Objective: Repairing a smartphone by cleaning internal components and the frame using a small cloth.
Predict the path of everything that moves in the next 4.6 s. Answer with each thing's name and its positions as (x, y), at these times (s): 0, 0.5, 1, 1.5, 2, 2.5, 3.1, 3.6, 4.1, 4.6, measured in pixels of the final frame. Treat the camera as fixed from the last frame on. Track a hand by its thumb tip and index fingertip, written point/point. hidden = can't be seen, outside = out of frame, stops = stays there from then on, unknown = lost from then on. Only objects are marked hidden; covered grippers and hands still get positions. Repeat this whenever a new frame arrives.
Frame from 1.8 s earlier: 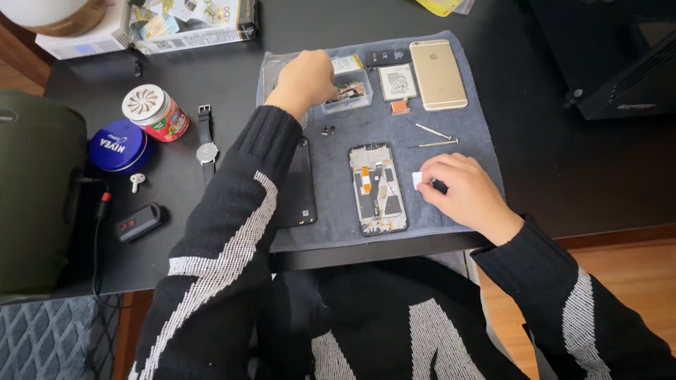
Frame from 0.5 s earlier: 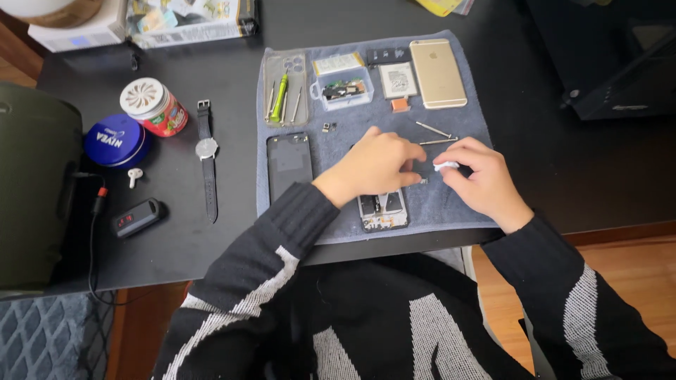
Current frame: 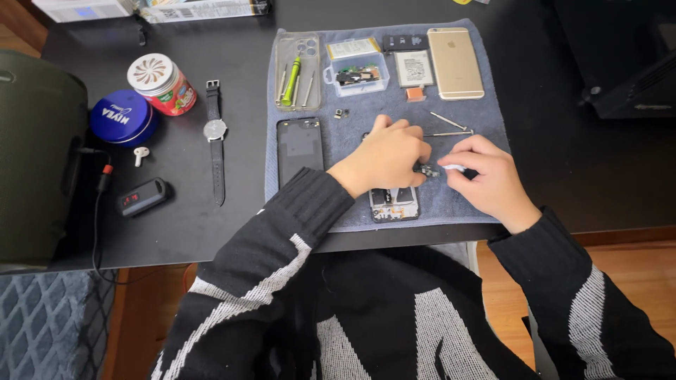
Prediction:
small white cleaning cloth: (453, 168) (451, 164) (442, 171) stops

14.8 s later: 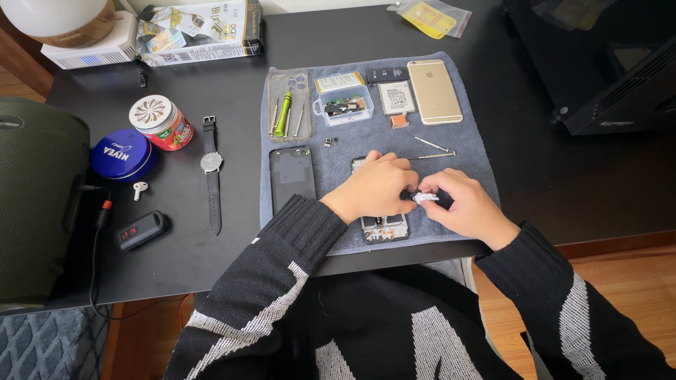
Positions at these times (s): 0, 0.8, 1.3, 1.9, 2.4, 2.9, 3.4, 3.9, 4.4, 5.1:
small white cleaning cloth: (426, 196) (427, 196) (425, 203) (427, 215) (427, 205) (428, 189) stops
small dark circuit board: (407, 196) (409, 196) (410, 204) (415, 213) (414, 201) (414, 189) (414, 184) (414, 179) hidden hidden
left hand: (411, 207)/(408, 193) (411, 207)/(408, 193) (412, 214)/(408, 201) (414, 219)/(406, 210) (414, 206)/(403, 200) (414, 197)/(402, 189) (414, 186)/(401, 181) stops
right hand: (427, 201)/(421, 191) (428, 200)/(424, 190) (425, 209)/(419, 199) (427, 218)/(424, 211) (427, 206)/(425, 201) (427, 190)/(428, 185) (424, 194)/(420, 186) (426, 187)/(424, 182) (423, 191)/(421, 188) (426, 192)/(423, 187)

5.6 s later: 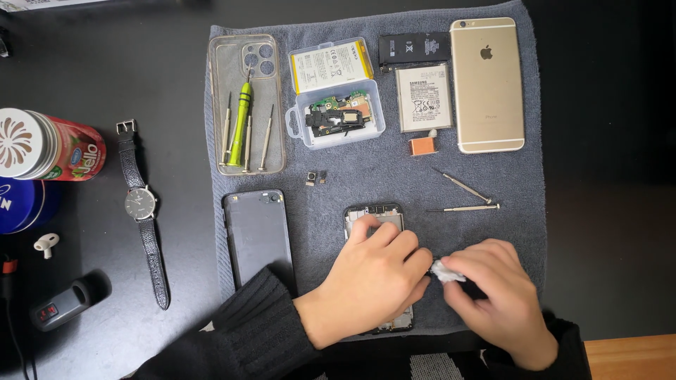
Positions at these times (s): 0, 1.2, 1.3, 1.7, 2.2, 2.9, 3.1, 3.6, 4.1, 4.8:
left hand: (429, 273)/(412, 268) (427, 273)/(412, 269) (428, 271)/(412, 267) (419, 259)/(408, 263) (427, 269)/(409, 268) stops

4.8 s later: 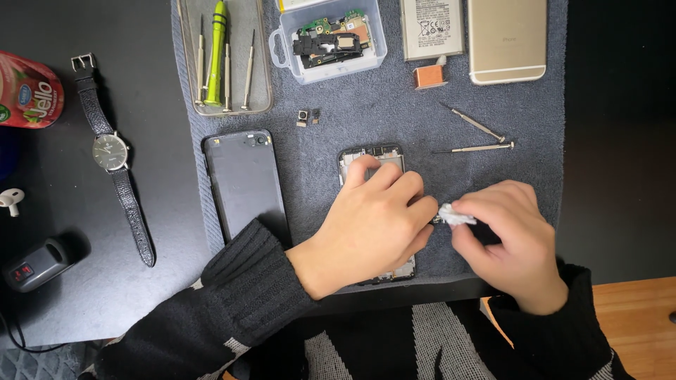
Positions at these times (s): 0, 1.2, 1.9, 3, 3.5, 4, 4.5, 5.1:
small white cleaning cloth: (454, 216) (438, 224) (443, 218) stops
right hand: (460, 212)/(454, 211) (447, 221)/(441, 224) (453, 215)/(448, 217) stops

